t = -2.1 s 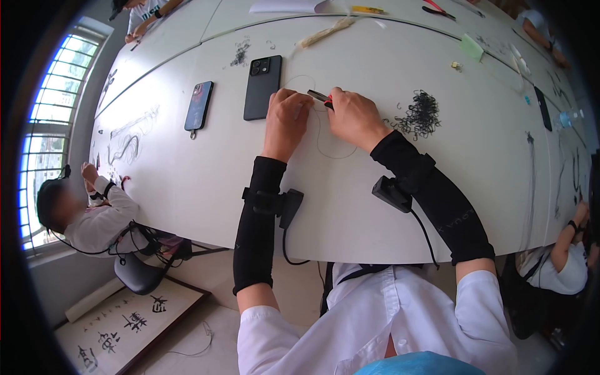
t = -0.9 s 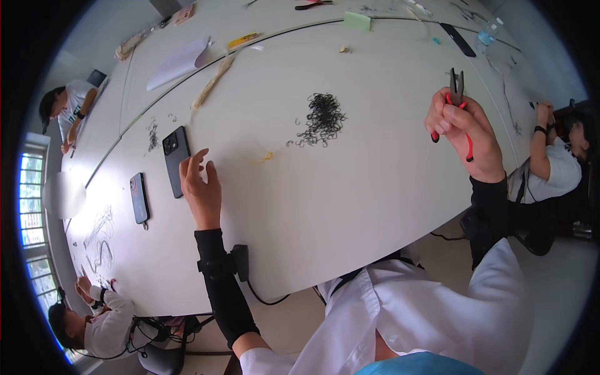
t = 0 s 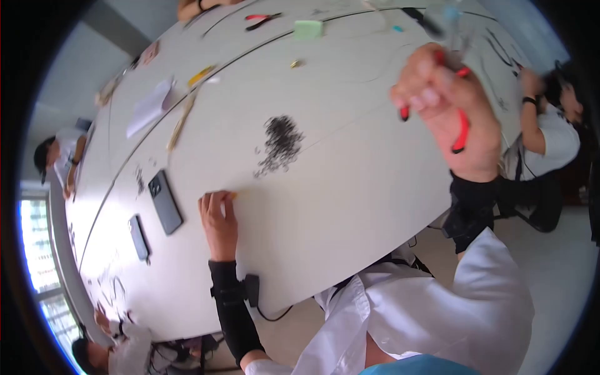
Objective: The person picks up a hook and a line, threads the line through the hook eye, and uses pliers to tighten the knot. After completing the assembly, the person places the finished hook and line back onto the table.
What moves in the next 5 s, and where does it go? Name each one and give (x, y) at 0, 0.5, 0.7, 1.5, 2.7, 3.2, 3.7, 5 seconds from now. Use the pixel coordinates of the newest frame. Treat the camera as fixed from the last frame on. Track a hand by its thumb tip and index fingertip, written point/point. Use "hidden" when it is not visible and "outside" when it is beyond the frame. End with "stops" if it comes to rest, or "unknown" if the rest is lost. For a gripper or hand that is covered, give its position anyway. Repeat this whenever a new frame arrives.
red-handled pliers: (450, 70) (326, 129) (289, 185) (317, 189) (277, 138) (323, 71) (329, 69) (303, 98)
thin fishing line: (342, 127) (298, 172) (276, 188) (289, 201) (308, 202) (332, 168) (331, 170) (337, 165)
left hand: (227, 197)/(227, 196) (233, 202)/(248, 191) (253, 192)/(273, 183) (257, 196)/(267, 201) (256, 191)/(258, 187) (210, 186)/(207, 180) (197, 191)/(194, 190) (264, 133)/(268, 132)
right hand: (442, 73)/(423, 81) (312, 147)/(319, 148) (286, 201)/(298, 197) (315, 203)/(323, 201) (264, 154)/(269, 159) (307, 83)/(306, 90) (315, 78)/(312, 87) (290, 111)/(295, 114)

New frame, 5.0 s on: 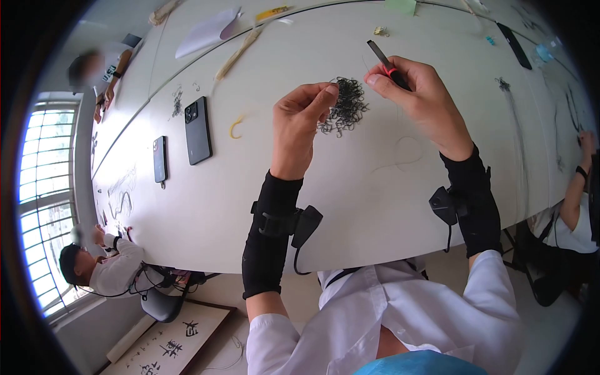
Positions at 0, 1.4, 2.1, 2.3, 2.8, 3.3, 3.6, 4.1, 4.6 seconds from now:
red-handled pliers: (390, 69) (382, 73) (381, 75) (378, 77) (376, 80) stops
thin fishing line: (401, 155) (387, 161) stops
left hand: (333, 90)/(337, 91) (351, 85)/(354, 90) (361, 95)/(355, 88) (355, 90)/(352, 88) (344, 82)/(353, 82) (347, 84)/(356, 84) (346, 84)/(356, 83) (345, 84)/(353, 91) (349, 85)/(356, 87)
right hand: (372, 78)/(374, 82) (361, 78)/(368, 87) (365, 78)/(372, 86) (361, 80)/(370, 88) (360, 86)/(366, 89) (359, 91)/(376, 96) stops

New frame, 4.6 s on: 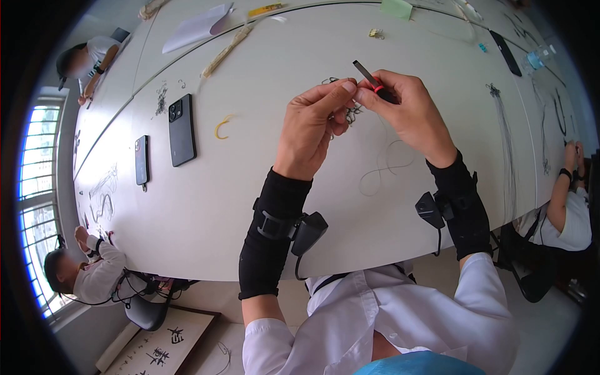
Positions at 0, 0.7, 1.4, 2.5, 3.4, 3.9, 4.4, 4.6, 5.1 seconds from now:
red-handled pliers: (376, 85) (373, 89) (381, 79) (380, 80) (386, 87) (444, 65) (404, 99) (412, 93) (414, 97)
thin fishing line: (386, 167) (385, 167) (386, 167) (386, 167) (386, 168) (330, 117) (352, 160) (368, 152) (372, 146)
small black fishing hook: hidden hidden hidden hidden hidden hidden (316, 154) (362, 131) (377, 120)
left hand: (348, 85)/(354, 87) (348, 86)/(355, 93) (355, 91)/(356, 98) (360, 97)/(361, 105) (340, 82)/(345, 88) (255, 147)/(256, 152) (311, 160)/(312, 156) (353, 137)/(354, 136) (369, 128)/(367, 122)
right hand: (358, 92)/(369, 97) (357, 97)/(372, 100) (363, 85)/(365, 90) (364, 88)/(361, 93) (371, 79)/(354, 89) (429, 53)/(411, 45) (401, 115)/(385, 118) (407, 112)/(392, 115) (410, 116)/(393, 117)

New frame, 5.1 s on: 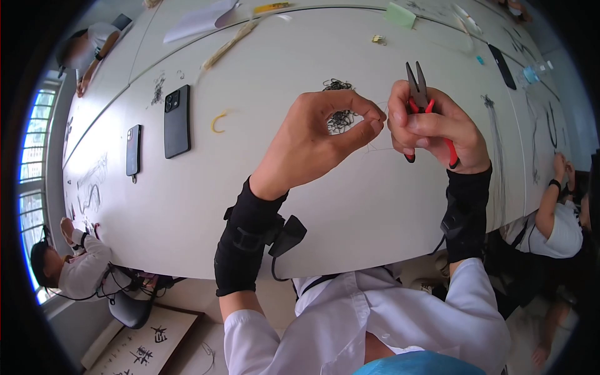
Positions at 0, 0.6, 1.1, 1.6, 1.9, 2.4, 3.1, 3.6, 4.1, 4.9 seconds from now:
red-handled pliers: (421, 101) (399, 91) (400, 82) (395, 79) (393, 80) (408, 61) (378, 84) (393, 74) (396, 76) (389, 85)
thin fishing line: (378, 145) (366, 129) (371, 137) (370, 144) (373, 151) (383, 119) (364, 114) (373, 112) (375, 126) (374, 130)
small black fishing hook: (382, 121) (355, 121) (367, 126) (370, 112) (380, 119) (365, 106) (355, 105) (350, 106) (347, 108) (346, 116)
left hand: (375, 128)/(373, 123) (346, 126)/(346, 119) (361, 133)/(360, 127) (368, 115)/(365, 114) (375, 119)/(371, 120) (360, 112)/(357, 108) (343, 113)/(345, 104) (339, 114)/(343, 107) (343, 114)/(340, 106) (343, 120)/(339, 114)
right hand: (417, 119)/(399, 119) (389, 86)/(375, 98) (408, 56)/(377, 78) (410, 61)/(368, 63) (409, 69)/(371, 68) (418, 56)/(386, 68) (367, 101)/(360, 107) (380, 86)/(366, 89) (383, 87)/(382, 101) (378, 99)/(385, 105)

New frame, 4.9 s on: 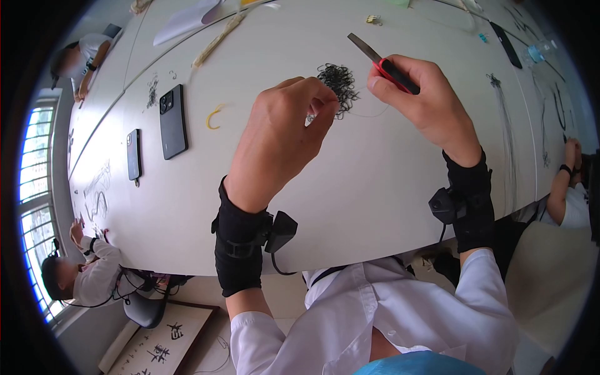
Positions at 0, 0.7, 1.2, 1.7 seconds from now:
red-handled pliers: (382, 66) (401, 80) (354, 114) (354, 105)
thin fishing line: (369, 115) (362, 125) (342, 141) (342, 129)
small black fishing hook: (337, 102) (334, 131) (337, 138) (338, 128)
left hand: (334, 107)/(330, 100) (325, 139)/(327, 132) (327, 148)/(330, 137) (332, 139)/(332, 128)
right hand: (371, 81)/(381, 88) (379, 99)/(374, 102) (347, 139)/(341, 136) (347, 124)/(350, 130)

